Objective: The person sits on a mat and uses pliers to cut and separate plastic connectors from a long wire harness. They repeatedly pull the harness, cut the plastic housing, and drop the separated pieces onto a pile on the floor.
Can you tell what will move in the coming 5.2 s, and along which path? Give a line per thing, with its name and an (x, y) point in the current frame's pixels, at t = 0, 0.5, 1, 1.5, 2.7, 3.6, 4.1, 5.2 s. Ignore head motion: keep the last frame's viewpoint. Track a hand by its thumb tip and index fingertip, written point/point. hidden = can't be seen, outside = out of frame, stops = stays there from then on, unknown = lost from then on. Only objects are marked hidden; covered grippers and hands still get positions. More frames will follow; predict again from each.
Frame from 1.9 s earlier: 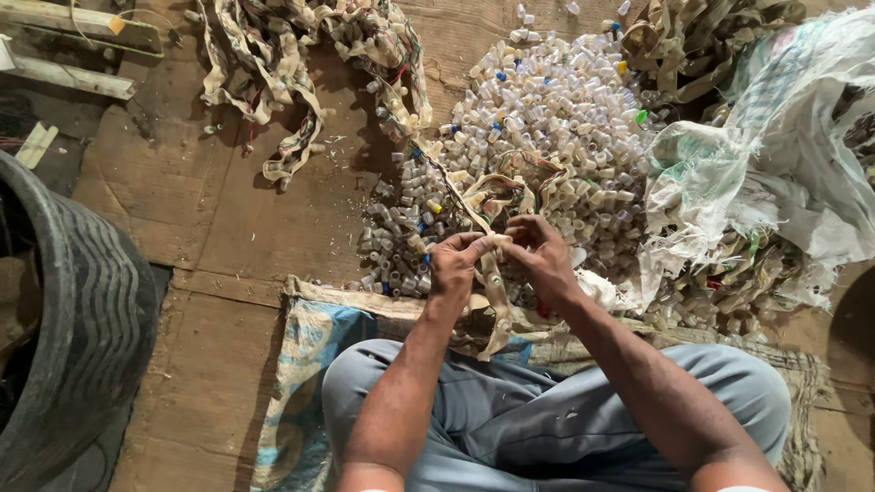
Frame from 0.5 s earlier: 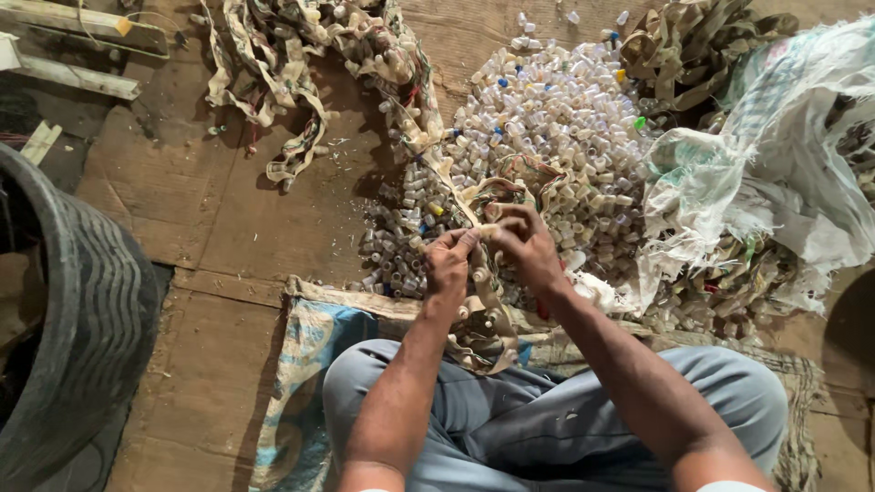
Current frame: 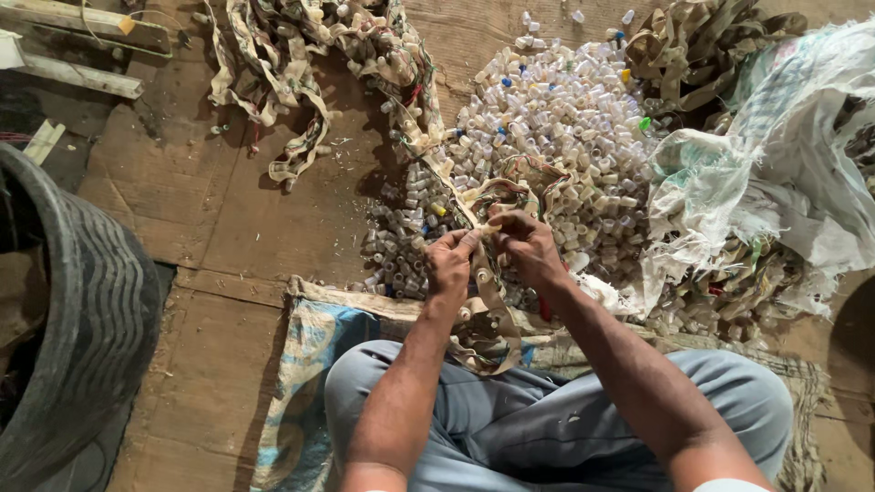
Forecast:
long beige wire harness: (458, 201) (455, 204) (375, 218) (373, 222) (426, 200) (400, 186) (387, 182) (407, 203)
red-handled pliers: (545, 306) (545, 306) (545, 306) (545, 306) (545, 306) (545, 306) (545, 306) (539, 252)
left hand: (476, 231)/(478, 234) (467, 227)/(470, 228) (343, 211)/(363, 197) (310, 126)/(259, 83) (328, 125)/(302, 119) (476, 260)/(470, 251) (476, 239)/(459, 226) (454, 225)/(437, 213)
right hand: (493, 230)/(490, 219) (610, 167)/(623, 153) (546, 220)/(546, 220) (579, 219)/(587, 198) (556, 198)/(562, 146) (484, 242)/(481, 244) (496, 243)/(490, 244) (537, 279)/(544, 282)

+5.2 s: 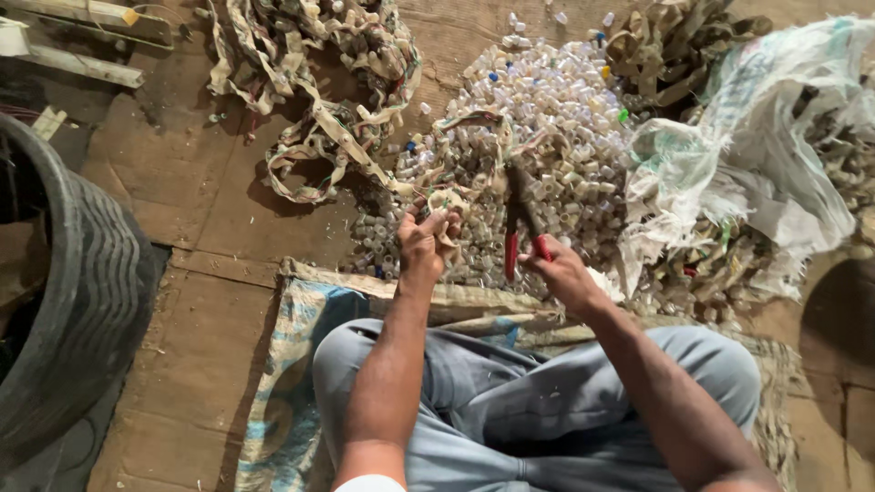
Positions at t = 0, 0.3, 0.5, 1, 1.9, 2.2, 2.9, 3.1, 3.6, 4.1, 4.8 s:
red-handled pliers: (522, 224) (492, 253) (491, 246) (485, 244) (489, 245) (499, 237) (483, 253) (485, 248) (493, 241) (489, 234) (483, 236)
left hand: (444, 208)/(428, 198) (442, 210)/(424, 196) (443, 208)/(427, 198) (448, 209)/(446, 200) (447, 211)/(448, 204) (435, 211)/(436, 205) (429, 210)/(408, 206) (427, 210)/(404, 208) (425, 208)/(403, 206) (433, 214)/(413, 205) (431, 222)/(412, 203)
right hand: (523, 260)/(530, 264) (499, 288)/(501, 273) (500, 278)/(503, 262) (494, 281)/(497, 269) (504, 276)/(499, 270) (496, 258)/(498, 268) (492, 282)/(494, 277) (494, 275)/(495, 253) (510, 268)/(509, 237) (518, 252)/(513, 223) (514, 249)/(500, 220)

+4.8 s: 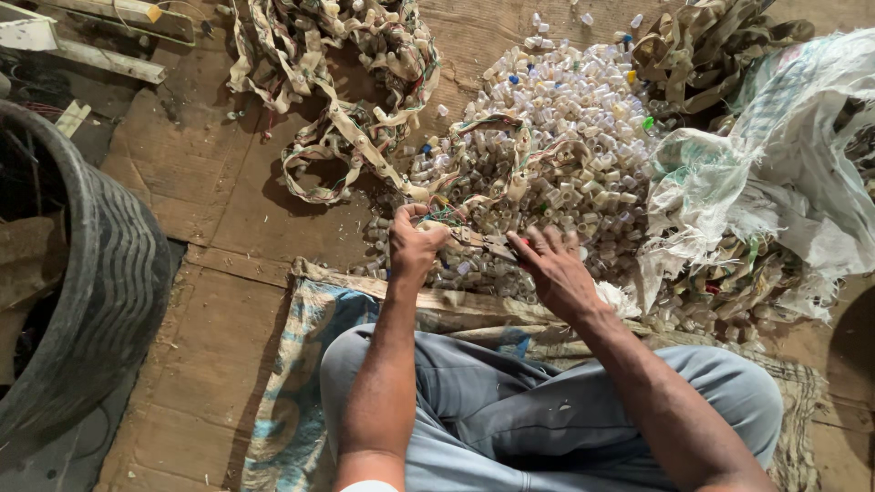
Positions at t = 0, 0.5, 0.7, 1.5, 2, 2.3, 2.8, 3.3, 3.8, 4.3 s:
red-handled pliers: (495, 246) (490, 256) (490, 260) (490, 250) (487, 267) (488, 256) (491, 257) (492, 256) (508, 243) (518, 256)
left hand: (442, 229)/(423, 210) (445, 222)/(431, 202) (443, 221)/(412, 191) (458, 221)/(455, 210) (446, 219)/(449, 219) (447, 220)/(449, 218) (453, 222)/(454, 215) (459, 224)/(459, 215) (428, 210)/(430, 206) (442, 213)/(447, 210)
right hand: (527, 261)/(513, 230) (502, 283)/(491, 259) (502, 289)/(499, 287) (501, 283)/(498, 269) (499, 298)/(502, 284) (504, 294)/(499, 268) (508, 294)/(502, 265) (503, 291)/(503, 271) (511, 270)/(519, 282) (517, 266)/(534, 247)

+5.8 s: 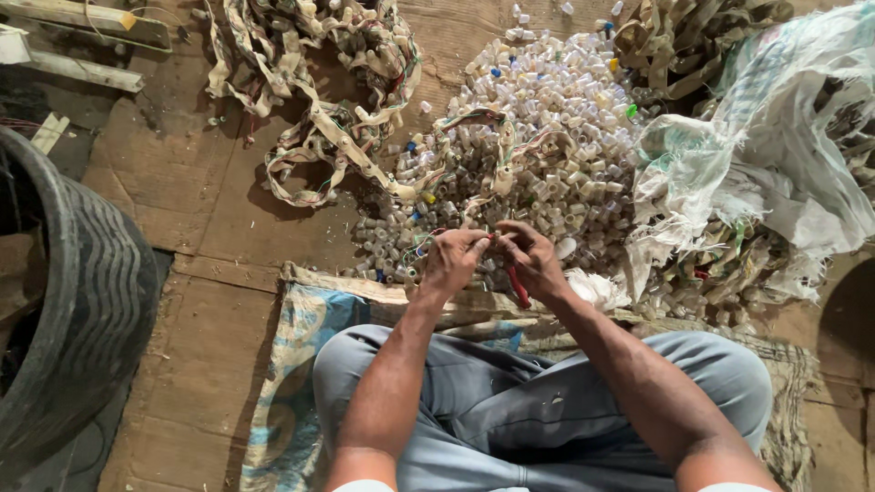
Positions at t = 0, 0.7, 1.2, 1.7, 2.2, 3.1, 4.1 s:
red-handled pliers: (515, 277) (504, 241) (483, 253) (485, 251) (498, 239) (548, 269) hidden
left hand: (487, 240)/(487, 234) (447, 215)/(447, 214) (449, 216)/(444, 214) (450, 218)/(447, 216) (425, 205)/(428, 204) (458, 228)/(469, 226) (487, 245)/(490, 241)
right hand: (502, 240)/(498, 228) (505, 266)/(505, 273) (490, 285)/(498, 288) (490, 282)/(512, 274) (501, 267)/(506, 271) (480, 259)/(477, 252) (506, 235)/(502, 248)

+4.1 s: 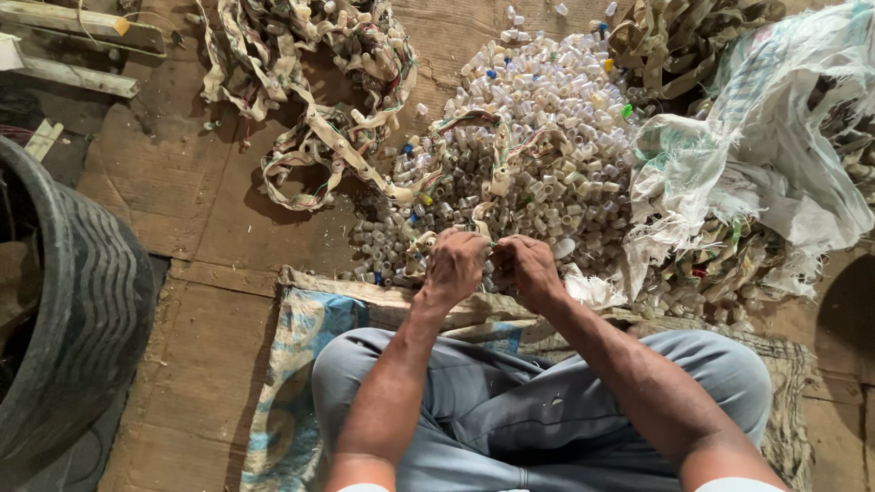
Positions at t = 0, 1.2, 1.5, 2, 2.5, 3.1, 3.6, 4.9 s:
red-handled pliers: hidden (508, 237) (482, 255) stops
left hand: (483, 246)/(486, 243) (447, 224)/(442, 223) (444, 227)/(441, 220) (441, 226)/(442, 218) (449, 228)/(446, 227) (447, 228)/(447, 228) stops
right hand: (502, 237)/(499, 249) (516, 269)/(515, 270) (495, 291)/(502, 290) (493, 290)/(500, 290) (495, 285)/(508, 284) stops

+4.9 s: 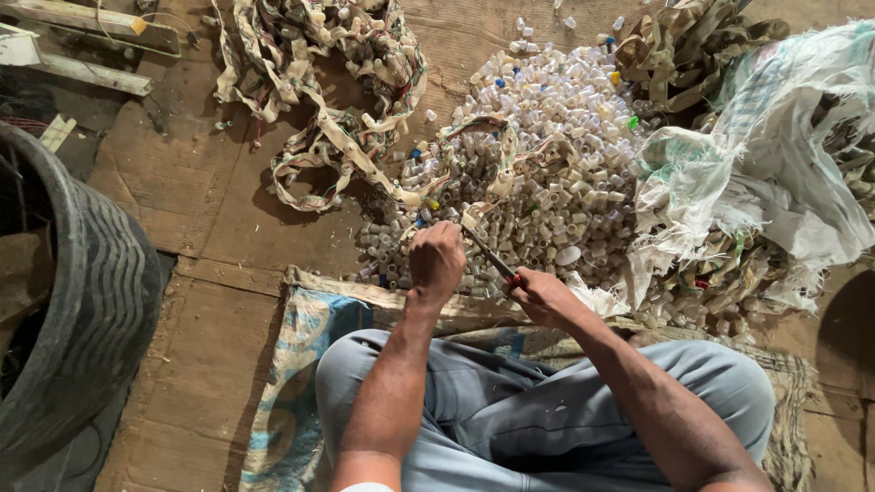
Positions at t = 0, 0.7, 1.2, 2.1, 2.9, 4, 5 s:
red-handled pliers: (494, 260) (507, 242) (512, 264) (517, 286) (517, 286) (525, 254) (494, 269)
left hand: (459, 234)/(456, 236) (440, 227)/(442, 217) (438, 217)/(437, 215) (493, 266)/(475, 277) (491, 241)/(493, 231) (473, 232)/(471, 231) (463, 225)/(461, 223)
right hand: (507, 287)/(516, 288) (504, 263)/(515, 287) (511, 276)/(522, 298) (504, 236)/(498, 233) (504, 238)/(499, 234) (521, 279)/(517, 278) (503, 300)/(506, 307)

